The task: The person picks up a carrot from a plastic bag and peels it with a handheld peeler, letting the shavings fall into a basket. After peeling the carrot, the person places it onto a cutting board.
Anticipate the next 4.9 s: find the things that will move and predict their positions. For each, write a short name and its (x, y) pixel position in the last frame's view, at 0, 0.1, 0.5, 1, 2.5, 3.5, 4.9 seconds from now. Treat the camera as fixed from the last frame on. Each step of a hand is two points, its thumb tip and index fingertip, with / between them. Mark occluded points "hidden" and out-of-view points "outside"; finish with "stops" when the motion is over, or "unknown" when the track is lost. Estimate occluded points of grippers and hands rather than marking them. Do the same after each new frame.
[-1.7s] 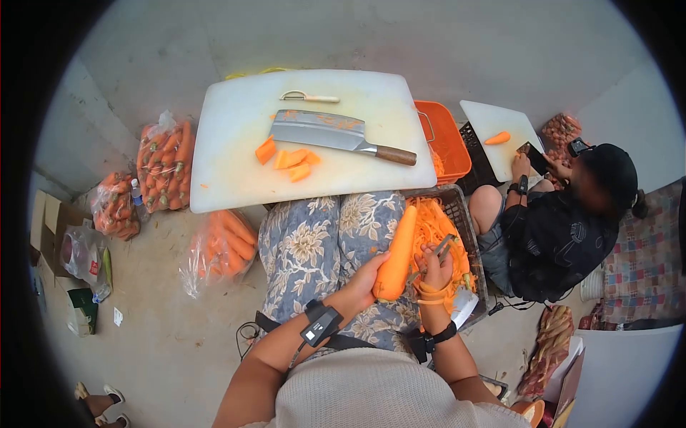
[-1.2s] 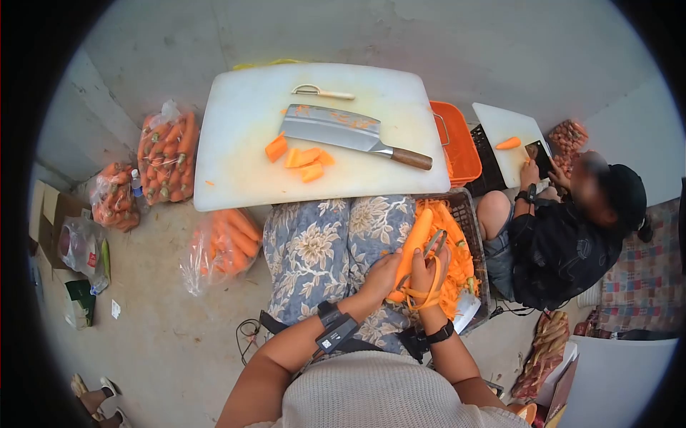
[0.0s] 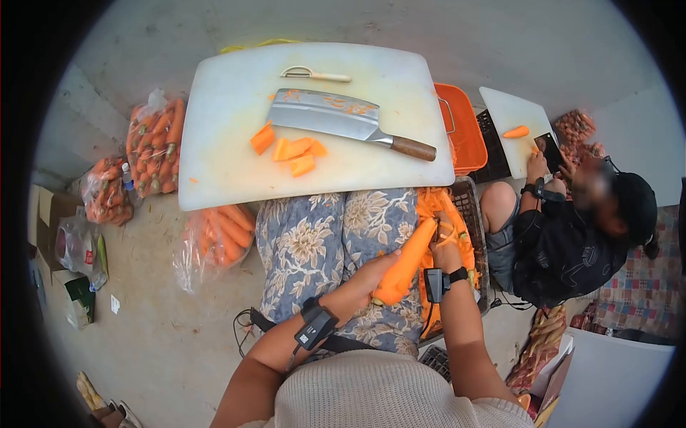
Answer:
metal handheld peeler: (439, 223) (439, 224) (436, 261) (413, 246) hidden (422, 244) (436, 257)
right hand: (441, 217)/(437, 220) (442, 222)/(437, 225) (442, 249)/(436, 250) (399, 251)/(420, 238) (441, 224)/(440, 223) (406, 252)/(425, 233) (443, 243)/(442, 243)

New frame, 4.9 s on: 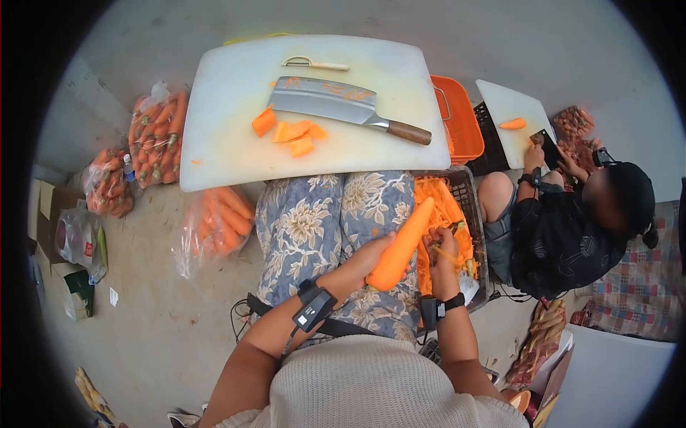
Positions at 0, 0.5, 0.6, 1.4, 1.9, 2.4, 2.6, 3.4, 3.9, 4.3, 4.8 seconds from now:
metal handheld peeler: (434, 242) (418, 229) (426, 221) (435, 201) (449, 232) (425, 222) (435, 208) (432, 227) (415, 235) (422, 219) (439, 197)
right hand: (441, 228)/(439, 228) (404, 234)/(424, 219) (413, 225)/(429, 213) (438, 185)/(435, 190) (444, 229)/(445, 226) (412, 225)/(427, 215) (425, 207)/(433, 210) (432, 219)/(433, 222) (401, 241)/(420, 228) (409, 221)/(425, 216) (430, 192)/(434, 200)

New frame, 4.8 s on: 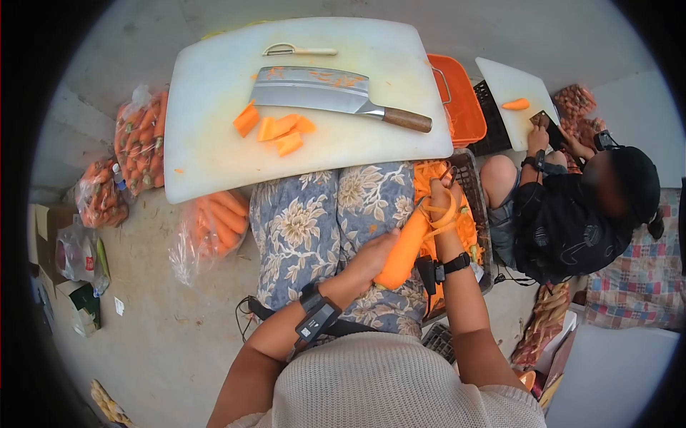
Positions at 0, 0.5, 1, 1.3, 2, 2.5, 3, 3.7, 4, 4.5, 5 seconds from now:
metal handheld peeler: (441, 185) (431, 191) (441, 234) (432, 235) (436, 191) (443, 209) (450, 227) (423, 214) (434, 190) (441, 179) (444, 224)
right hand: (431, 180)/(436, 188) (432, 179)/(427, 185) (442, 221)/(439, 221) (424, 239)/(432, 229) (430, 190)/(434, 192) (436, 192)/(431, 195) (441, 228)/(440, 226) (412, 218)/(425, 209) (426, 189)/(432, 190) (434, 174)/(438, 187) (437, 219)/(437, 221)

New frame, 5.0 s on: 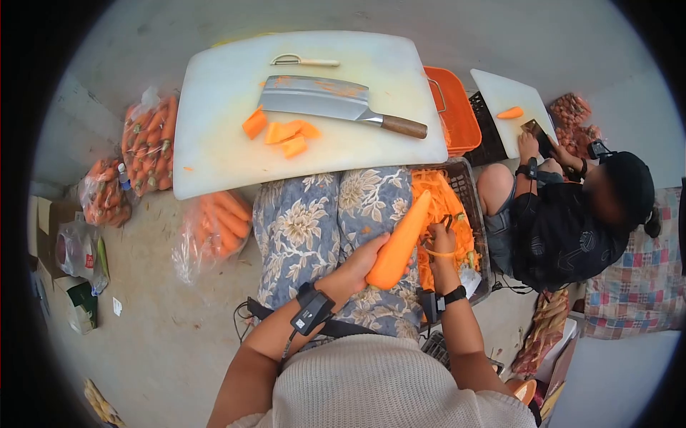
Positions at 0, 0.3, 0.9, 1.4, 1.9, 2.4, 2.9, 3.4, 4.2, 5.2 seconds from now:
metal handheld peeler: (441, 228) (428, 235) (422, 209) (429, 195) (437, 186) (437, 191) (437, 226) (431, 200) (438, 220) (418, 219)
right hand: (434, 223)/(434, 225) (414, 242)/(433, 222) (409, 215)/(423, 202) (417, 193)/(427, 193) (427, 182)/(428, 189) (435, 193)/(431, 198) (419, 232)/(432, 217) (416, 203)/(427, 198) (440, 204)/(434, 211) (404, 225)/(423, 214)

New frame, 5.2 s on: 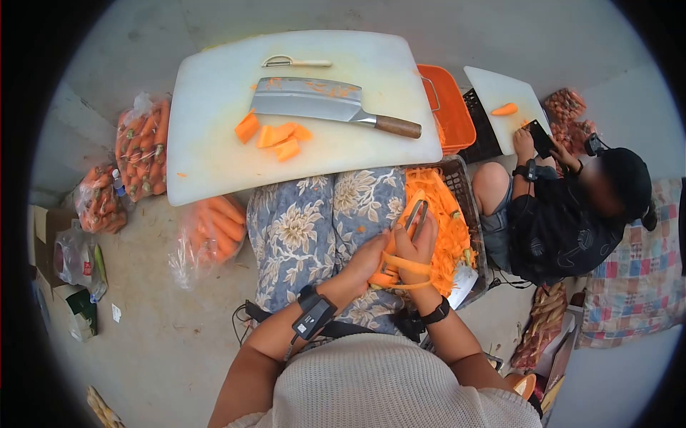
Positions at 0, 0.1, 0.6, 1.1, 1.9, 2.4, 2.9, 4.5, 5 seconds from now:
metal handheld peeler: (414, 219) (421, 213) (431, 187) (424, 234) (416, 225) (429, 199) (433, 192) (423, 193) (419, 195)
right hand: (400, 226)/(418, 214) (407, 215)/(421, 207) (425, 183)/(425, 193) (424, 216)/(422, 222) (400, 234)/(419, 216) (419, 201)/(424, 204) (424, 190)/(424, 198) (413, 193)/(418, 198) (416, 196)/(415, 190)

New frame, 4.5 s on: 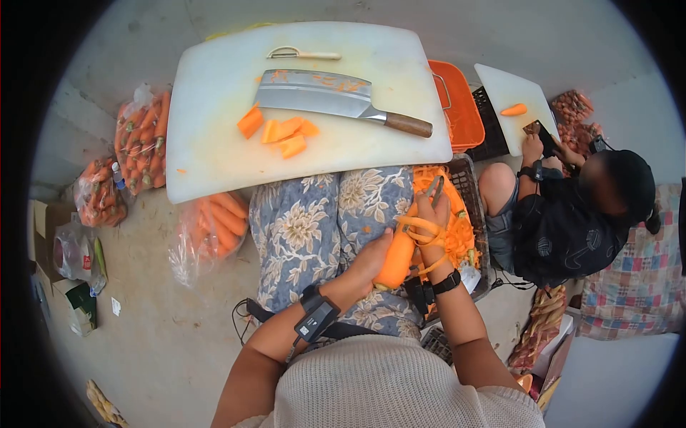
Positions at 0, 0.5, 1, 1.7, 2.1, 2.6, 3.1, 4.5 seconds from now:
metal handheld peeler: (431, 194) (427, 195) (433, 224) (422, 221) (434, 194) (435, 184) (430, 232) (443, 184)
right hand: (421, 194)/(425, 199) (423, 196)/(423, 190) (429, 213)/(427, 211) (407, 230)/(422, 219) (423, 195)/(431, 196) (428, 182)/(428, 191) (432, 217)/(427, 220) (432, 185)/(432, 194)

